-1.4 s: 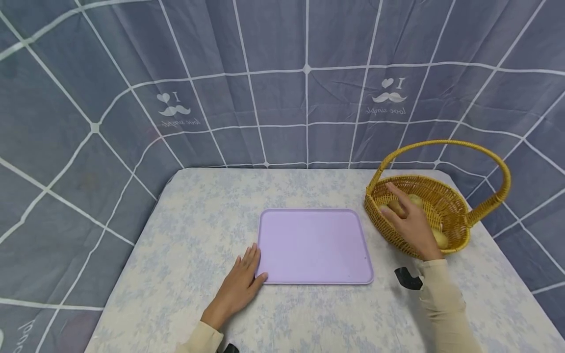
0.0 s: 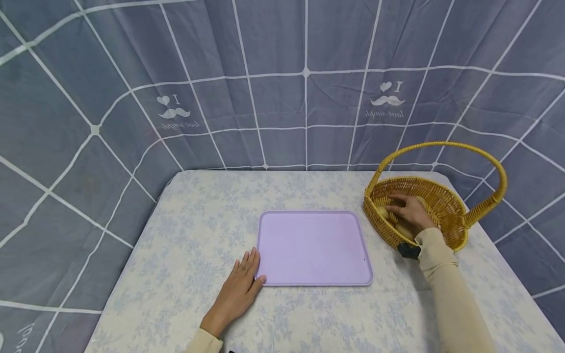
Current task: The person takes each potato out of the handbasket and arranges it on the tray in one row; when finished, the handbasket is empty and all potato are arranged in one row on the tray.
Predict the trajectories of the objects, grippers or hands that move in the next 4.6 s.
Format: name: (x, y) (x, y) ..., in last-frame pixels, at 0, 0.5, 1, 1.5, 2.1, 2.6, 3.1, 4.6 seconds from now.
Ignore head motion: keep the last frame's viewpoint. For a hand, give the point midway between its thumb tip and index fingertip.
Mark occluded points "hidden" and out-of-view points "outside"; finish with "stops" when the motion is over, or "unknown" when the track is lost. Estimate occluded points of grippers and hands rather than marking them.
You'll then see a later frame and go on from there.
small brown potato: (396, 210) (397, 209) (399, 204) (393, 195) (305, 215) (274, 238) (271, 241) (266, 241)
right hand: (386, 201) (391, 204) (396, 196) (389, 190) (299, 212) (267, 236) (262, 240) (324, 202)

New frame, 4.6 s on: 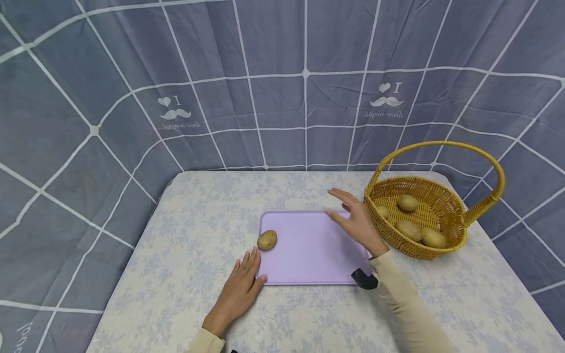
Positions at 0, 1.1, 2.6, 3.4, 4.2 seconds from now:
small round yellow potato: (381, 212) (381, 212) (384, 208) (362, 191) (295, 220)
right hand: (324, 201) (390, 185) (378, 199) (358, 184) (288, 215)

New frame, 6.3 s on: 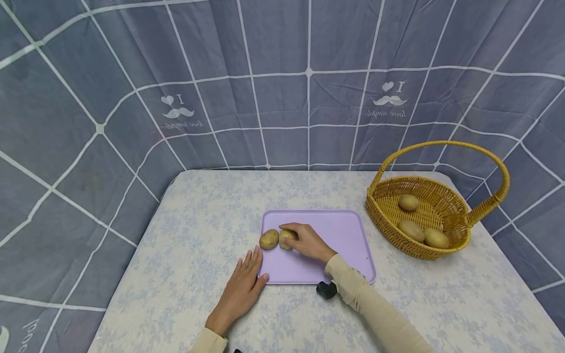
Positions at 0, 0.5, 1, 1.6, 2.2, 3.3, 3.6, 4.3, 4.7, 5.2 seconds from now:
medium yellow potato: (408, 202) (408, 202) (408, 202) (408, 202) (408, 202) (407, 203) (407, 203) (411, 193) (414, 179) (382, 182)
right hand: (277, 234) (309, 210) (384, 180) (412, 169) (406, 181) (406, 197) (406, 198) (412, 186) (416, 174) (385, 179)

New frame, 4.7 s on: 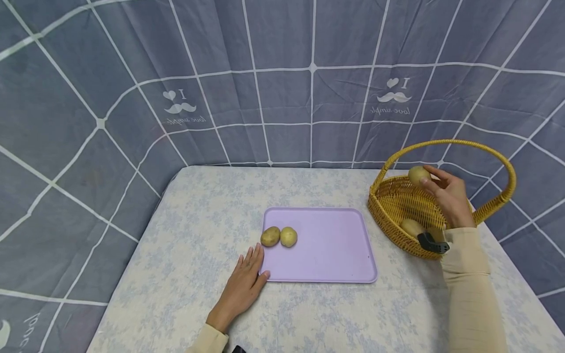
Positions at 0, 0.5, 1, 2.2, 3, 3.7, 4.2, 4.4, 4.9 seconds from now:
medium yellow potato: (418, 176) (386, 179) (345, 193) (306, 230) (307, 236) stops
right hand: (421, 172) (389, 176) (345, 192) (302, 229) (300, 236) (300, 236) (322, 214) (346, 202) (397, 196)

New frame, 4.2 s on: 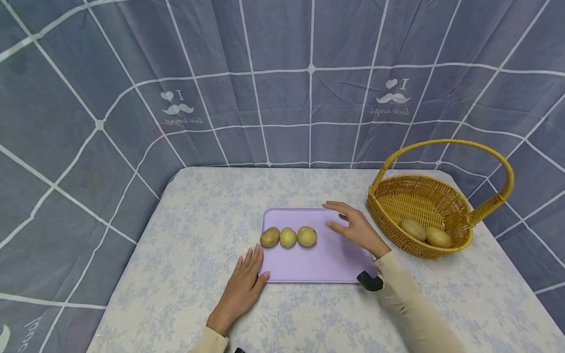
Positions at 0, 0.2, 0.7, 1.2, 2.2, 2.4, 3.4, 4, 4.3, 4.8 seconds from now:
large oval tan potato: (413, 229) (413, 229) (413, 229) (413, 229) (408, 227) (407, 227) (380, 202) (338, 219) (331, 230) (327, 235)
right hand: (322, 215) (346, 203) (396, 197) (403, 211) (398, 222) (398, 220) (376, 199) (334, 215) (325, 226) (321, 231)

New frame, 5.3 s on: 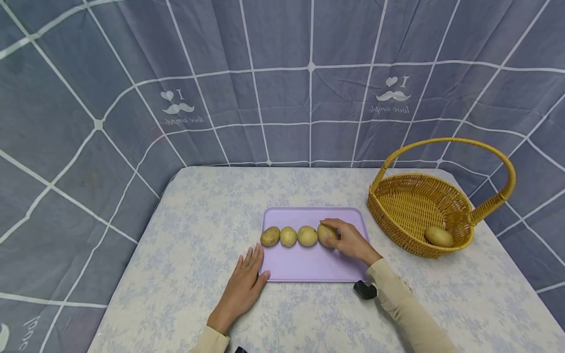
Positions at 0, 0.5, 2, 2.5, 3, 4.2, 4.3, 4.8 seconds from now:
large oval yellow potato: (439, 236) (439, 236) (439, 236) (425, 233) (423, 231) (411, 210) (403, 210) (372, 215)
right hand: (319, 231) (326, 226) (423, 214) (416, 229) (415, 227) (408, 207) (401, 206) (368, 212)

